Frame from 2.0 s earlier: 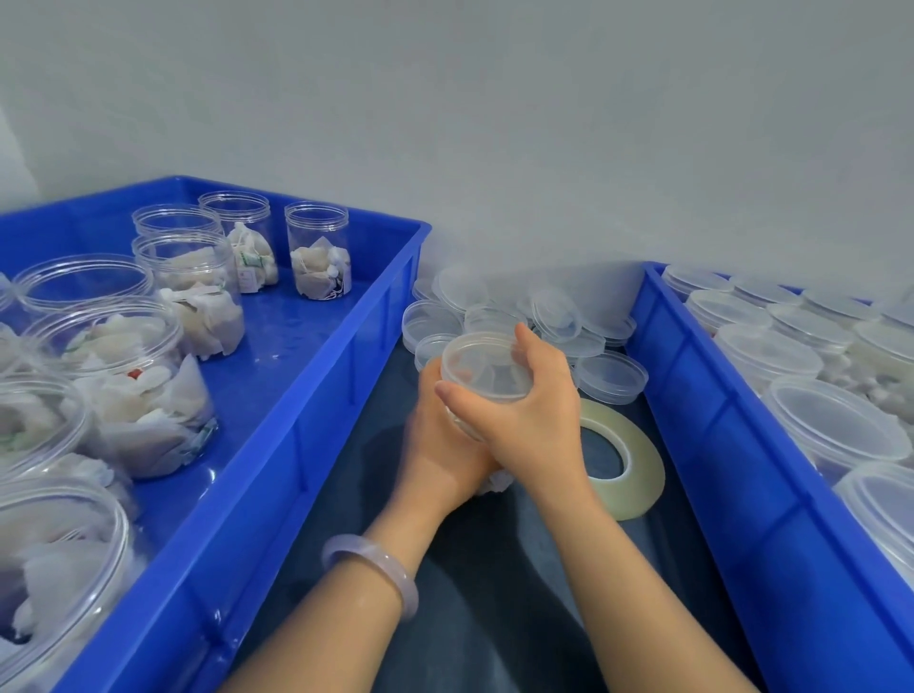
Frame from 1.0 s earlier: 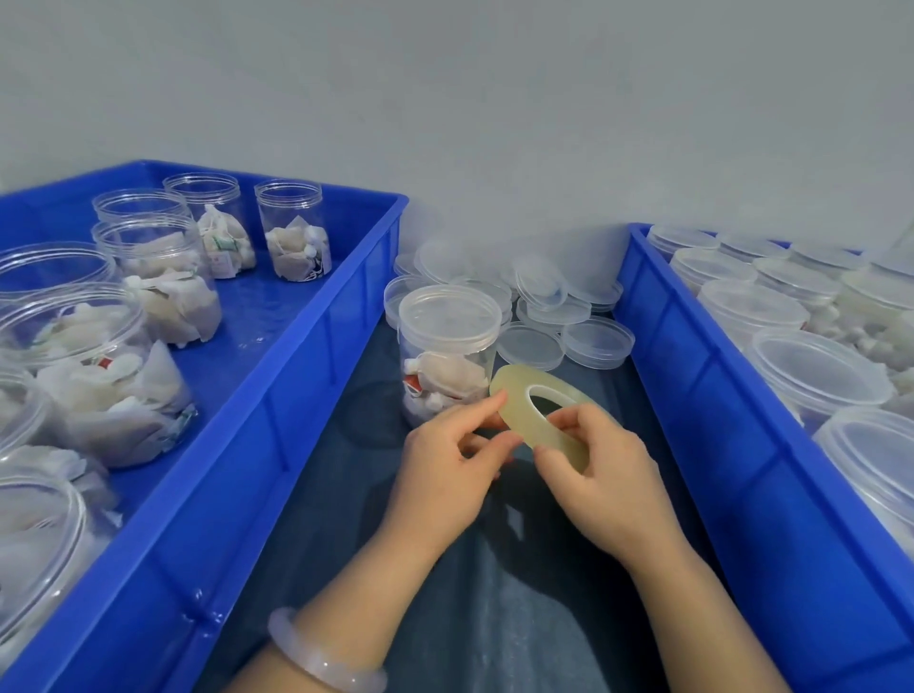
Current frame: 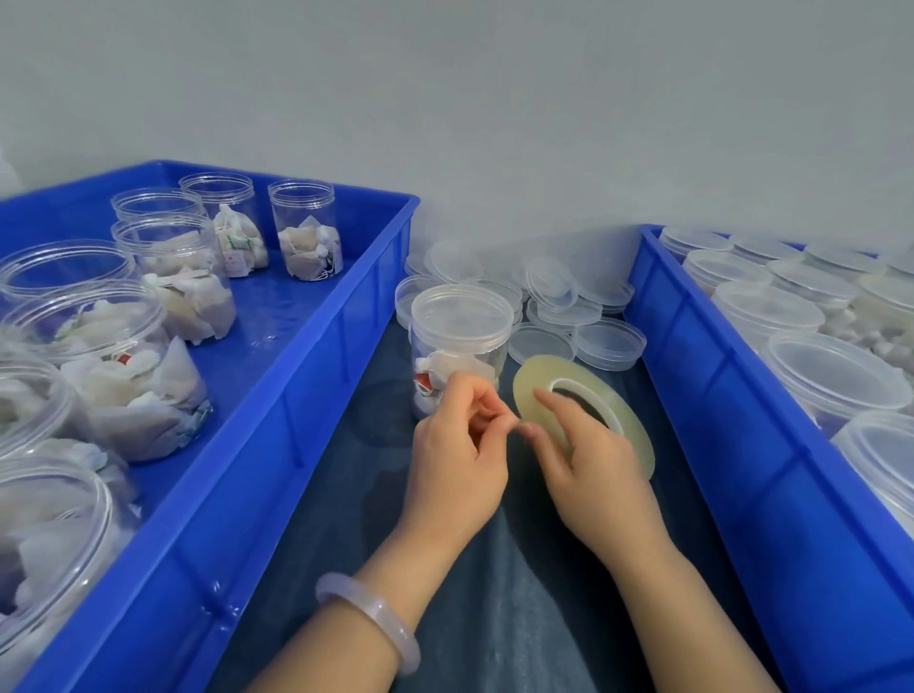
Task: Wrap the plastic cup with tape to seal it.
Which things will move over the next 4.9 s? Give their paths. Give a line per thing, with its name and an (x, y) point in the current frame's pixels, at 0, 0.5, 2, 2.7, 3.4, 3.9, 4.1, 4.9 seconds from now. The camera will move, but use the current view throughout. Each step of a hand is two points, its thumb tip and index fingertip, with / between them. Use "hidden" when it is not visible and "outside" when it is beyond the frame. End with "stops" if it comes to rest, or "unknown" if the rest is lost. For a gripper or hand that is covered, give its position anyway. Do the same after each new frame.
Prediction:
clear plastic cup with white packets: (460, 357) (460, 357) (469, 372) (459, 374) (458, 409) (459, 413) (450, 412) (461, 443)
roll of clear yellowish tape: (583, 419) (589, 375) (565, 348) (538, 343) (562, 376) (581, 402) (580, 392) (607, 397)
left hand: (503, 413)/(503, 408) (510, 387)/(501, 391) (522, 368)/(453, 319) (491, 350)/(432, 315) (449, 346)/(434, 329) (463, 360)/(439, 332) (454, 353)/(430, 334) (450, 366)/(462, 351)
right hand: (523, 422)/(529, 381) (543, 393)/(525, 370) (503, 356)/(512, 359) (484, 352)/(493, 342) (497, 341)/(503, 330) (499, 341)/(518, 321) (510, 360)/(511, 344) (530, 355)/(520, 378)

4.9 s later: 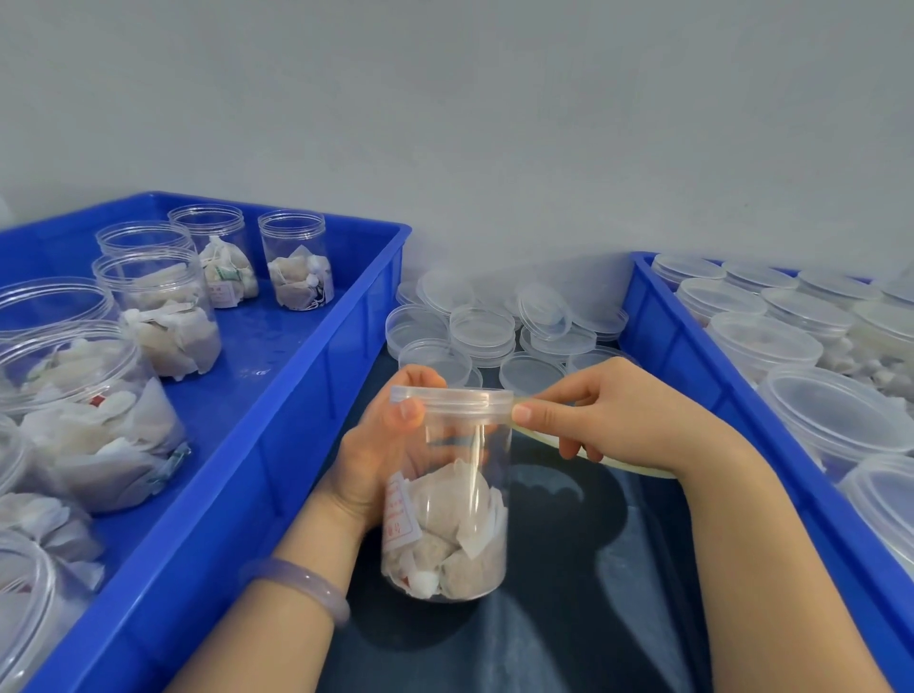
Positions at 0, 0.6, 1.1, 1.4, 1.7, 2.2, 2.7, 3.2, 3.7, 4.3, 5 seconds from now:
clear plastic cup with white packets: (447, 493) (454, 447) (425, 432) (434, 448) (442, 464) (451, 442) (449, 464) (454, 473) (461, 451) (459, 486) (436, 444)
roll of clear yellowish tape: (600, 449) (606, 444) (583, 431) (570, 423) (563, 412) (580, 433) (587, 413) (597, 433) (588, 446) (613, 463) (574, 447)
left hand: (433, 416)/(450, 392) (451, 384)/(431, 356) (476, 385)/(421, 343) (456, 397)/(446, 367) (465, 398)/(467, 382) (507, 414)/(444, 353) (471, 396)/(461, 377) (481, 410)/(476, 384) (504, 418)/(448, 346) (480, 435)/(469, 369) (475, 429)/(433, 340)
right hand: (519, 401)/(510, 420) (508, 407)/(506, 374) (486, 384)/(474, 372) (487, 392)/(484, 395) (489, 404)/(489, 361) (482, 404)/(502, 377) (523, 414)/(510, 365) (518, 421)/(514, 376) (489, 424)/(508, 361) (522, 444)/(505, 388) (496, 447)/(490, 362)

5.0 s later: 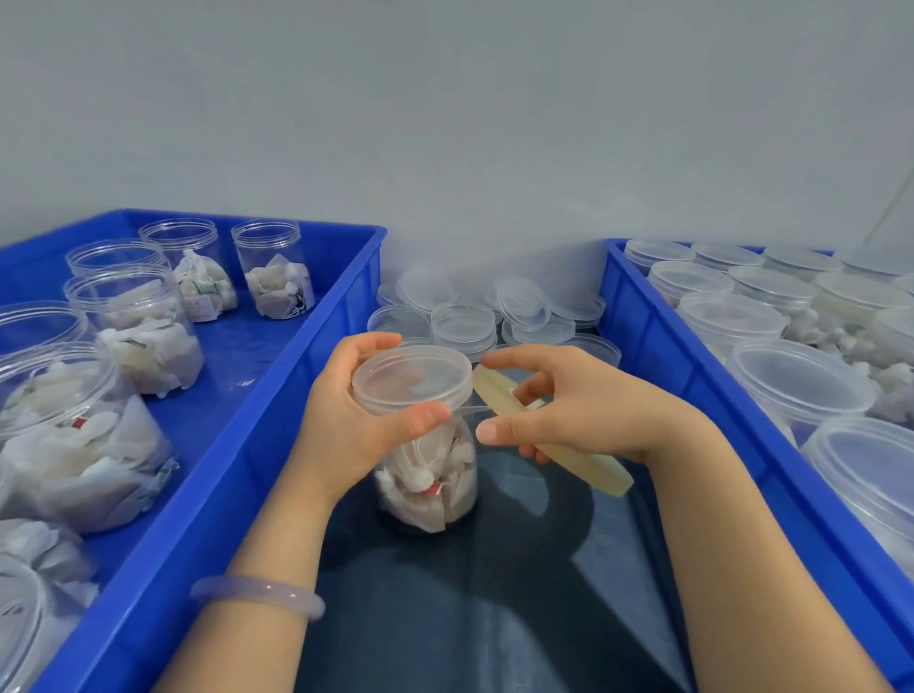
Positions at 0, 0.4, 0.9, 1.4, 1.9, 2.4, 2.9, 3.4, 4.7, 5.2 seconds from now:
clear plastic cup with white packets: (421, 440) (425, 451) (423, 461) (428, 457) (427, 461) (431, 466) (438, 474) (422, 452) (430, 427) (430, 428)
roll of clear yellowish tape: (551, 432) (554, 423) (550, 430) (544, 443) (540, 434) (537, 395) (586, 424) (571, 446) stops
left hand: (455, 421)/(409, 339) (441, 425)/(422, 350) (507, 452)/(462, 369) (489, 443)/(496, 376) (496, 429)/(497, 385) (500, 412)/(496, 391) (493, 402)/(493, 394) (499, 357)/(480, 310) (353, 368)/(409, 365) (355, 367)/(409, 364)
right hand: (475, 437)/(468, 356) (466, 408)/(467, 363) (467, 439)/(469, 363) (465, 446)/(471, 359) (464, 431)/(469, 363) (481, 428)/(495, 430) (507, 434)/(509, 444) (487, 460)/(488, 464) (478, 406)/(474, 412) (485, 395)/(477, 405)

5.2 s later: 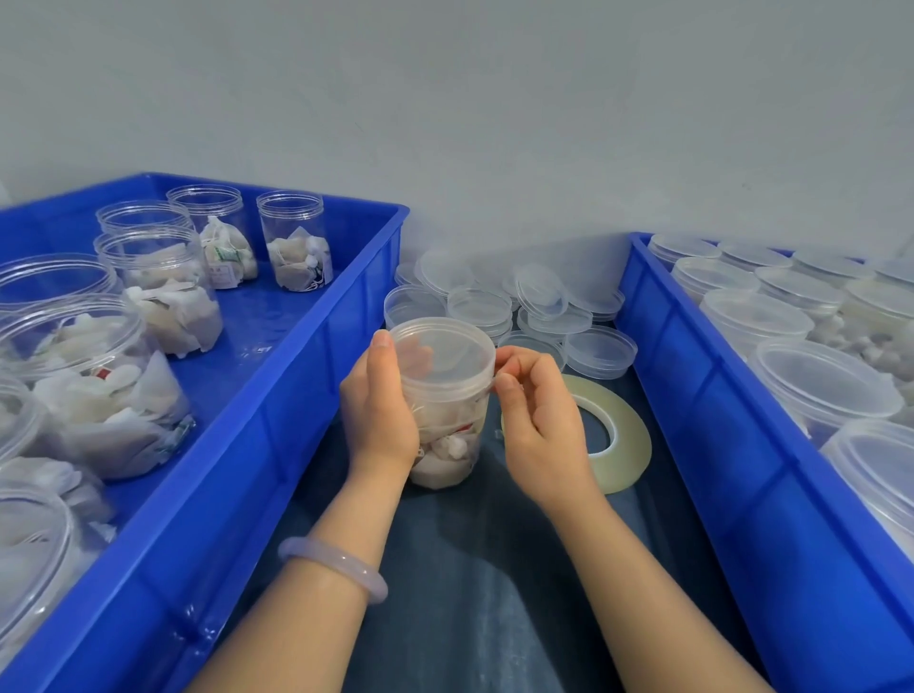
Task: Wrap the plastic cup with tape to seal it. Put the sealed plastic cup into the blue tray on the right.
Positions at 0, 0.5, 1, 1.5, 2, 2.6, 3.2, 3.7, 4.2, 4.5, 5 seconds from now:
clear plastic cup with white packets: (444, 404) (443, 409) (457, 419) (479, 431) (476, 427) (477, 429) (471, 435) outside (870, 326) (854, 356) hidden
left hand: (375, 337)/(427, 339) (387, 330)/(436, 341) (429, 361)/(432, 361) (480, 344)/(486, 317) (458, 291)/(489, 298) (452, 311)/(480, 334) (454, 324)/(497, 344) (907, 12)/outside (890, 293)/(835, 286) (862, 315)/(822, 321) (602, 225)/(609, 212)
right hand: (501, 374)/(493, 383) (467, 393)/(480, 353) (507, 321)/(458, 322) (522, 286)/(493, 285) (515, 299)/(472, 323) (506, 311)/(469, 299) (517, 349)/(507, 331) outside outside/(913, 269) (889, 307)/(875, 332) (628, 221)/(625, 227)

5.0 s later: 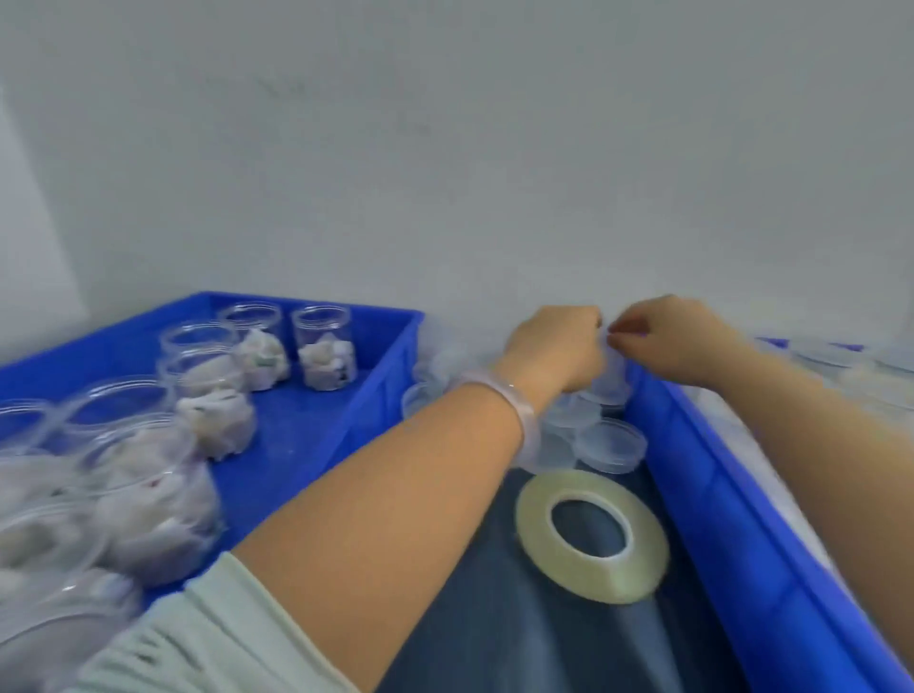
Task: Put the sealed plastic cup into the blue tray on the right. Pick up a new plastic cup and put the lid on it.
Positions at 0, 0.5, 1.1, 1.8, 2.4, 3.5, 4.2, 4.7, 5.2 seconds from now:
clear plastic cup with white packets: (326, 347) (325, 340) (328, 354) (508, 430) (480, 543) (485, 527) (477, 535) (472, 532) (469, 536)
translucent round plastic lid: hidden hidden hidden hidden (437, 444) (482, 467) (470, 469) (467, 477) (466, 477)
left hand: (589, 337)/(596, 323) (338, 368)/(327, 326) (312, 359)/(316, 351) (485, 259)/(501, 262) (438, 474)/(438, 475) (437, 450)/(448, 433) (455, 438)/(475, 423) (452, 475)/(471, 439) (448, 486)/(470, 449)
right hand: (612, 333)/(611, 336) (354, 364)/(349, 364) (354, 367)/(352, 355) (446, 451)/(506, 414) (440, 591)/(491, 487) (440, 573)/(487, 479) (471, 439)/(458, 440) (495, 447)/(462, 455) (497, 452)/(462, 459)

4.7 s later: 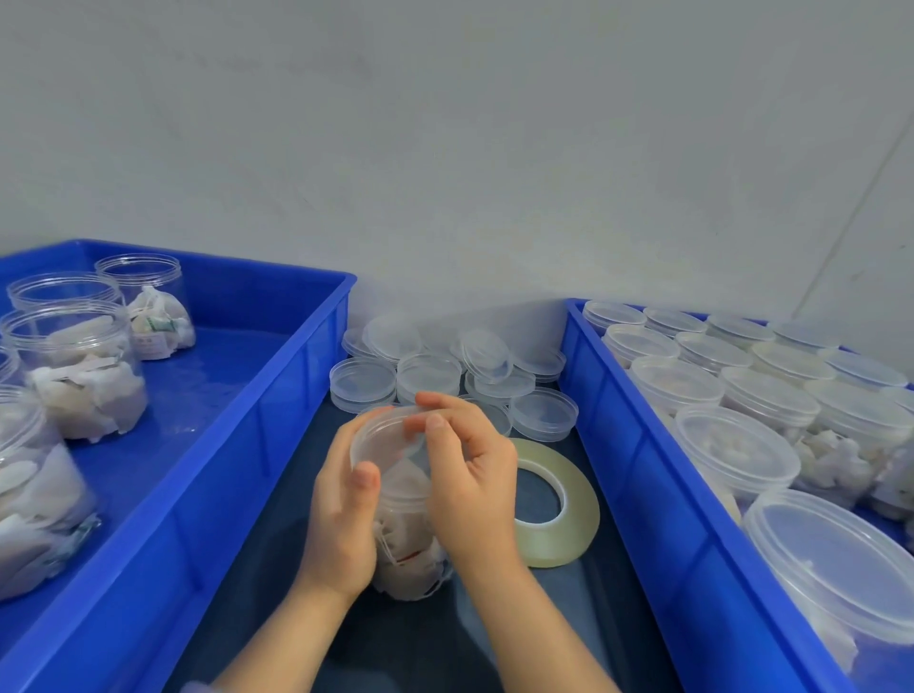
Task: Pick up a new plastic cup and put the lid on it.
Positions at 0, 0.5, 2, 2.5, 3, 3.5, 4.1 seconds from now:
left hand: (379, 452)/(405, 411) (374, 464)/(404, 422) (316, 436)/(398, 434) (320, 432)/(410, 434) (360, 450)/(387, 436) (400, 531)/(426, 430) (434, 531)/(419, 453)
right hand: (431, 419)/(395, 428) (433, 424)/(394, 433) (338, 503)/(397, 398) (347, 515)/(392, 378) (340, 500)/(386, 384) (351, 501)/(388, 393) (345, 475)/(408, 365)

